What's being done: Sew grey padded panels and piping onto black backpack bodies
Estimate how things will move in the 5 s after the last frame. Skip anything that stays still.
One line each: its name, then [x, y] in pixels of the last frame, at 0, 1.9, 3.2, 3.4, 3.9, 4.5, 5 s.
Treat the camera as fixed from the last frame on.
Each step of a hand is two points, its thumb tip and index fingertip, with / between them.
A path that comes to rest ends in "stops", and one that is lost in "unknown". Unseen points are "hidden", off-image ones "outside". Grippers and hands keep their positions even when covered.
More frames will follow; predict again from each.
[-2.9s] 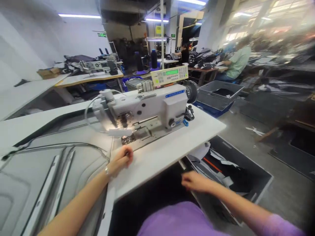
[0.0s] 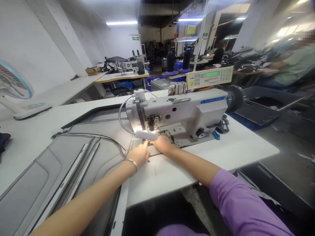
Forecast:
blue thread snips: [217, 135] [217, 135] [223, 142] [182, 162] [160, 179] [229, 148] [229, 148]
grey padded panel with black edging: [79, 161] [79, 161] [79, 161] [79, 161] [79, 161] [79, 161] [86, 166]
left hand: [148, 153]/[147, 144] [137, 149]/[139, 152] outside outside outside [160, 188]/[160, 178] [127, 154]/[130, 150]
right hand: [151, 142]/[153, 141] [153, 147]/[149, 147] [223, 146]/[220, 141] [187, 156]/[188, 158] [161, 177]/[166, 176] [187, 154]/[185, 148] [162, 144]/[161, 138]

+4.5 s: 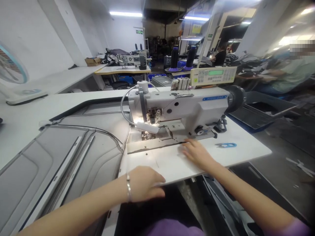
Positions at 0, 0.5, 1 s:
grey padded panel with black edging: [79, 152] [83, 154] [91, 155]
left hand: [157, 178]/[157, 169] [125, 145]/[129, 141] [132, 146]/[138, 141]
right hand: [185, 149]/[183, 143] [161, 138]/[161, 132] [165, 133]/[162, 124]

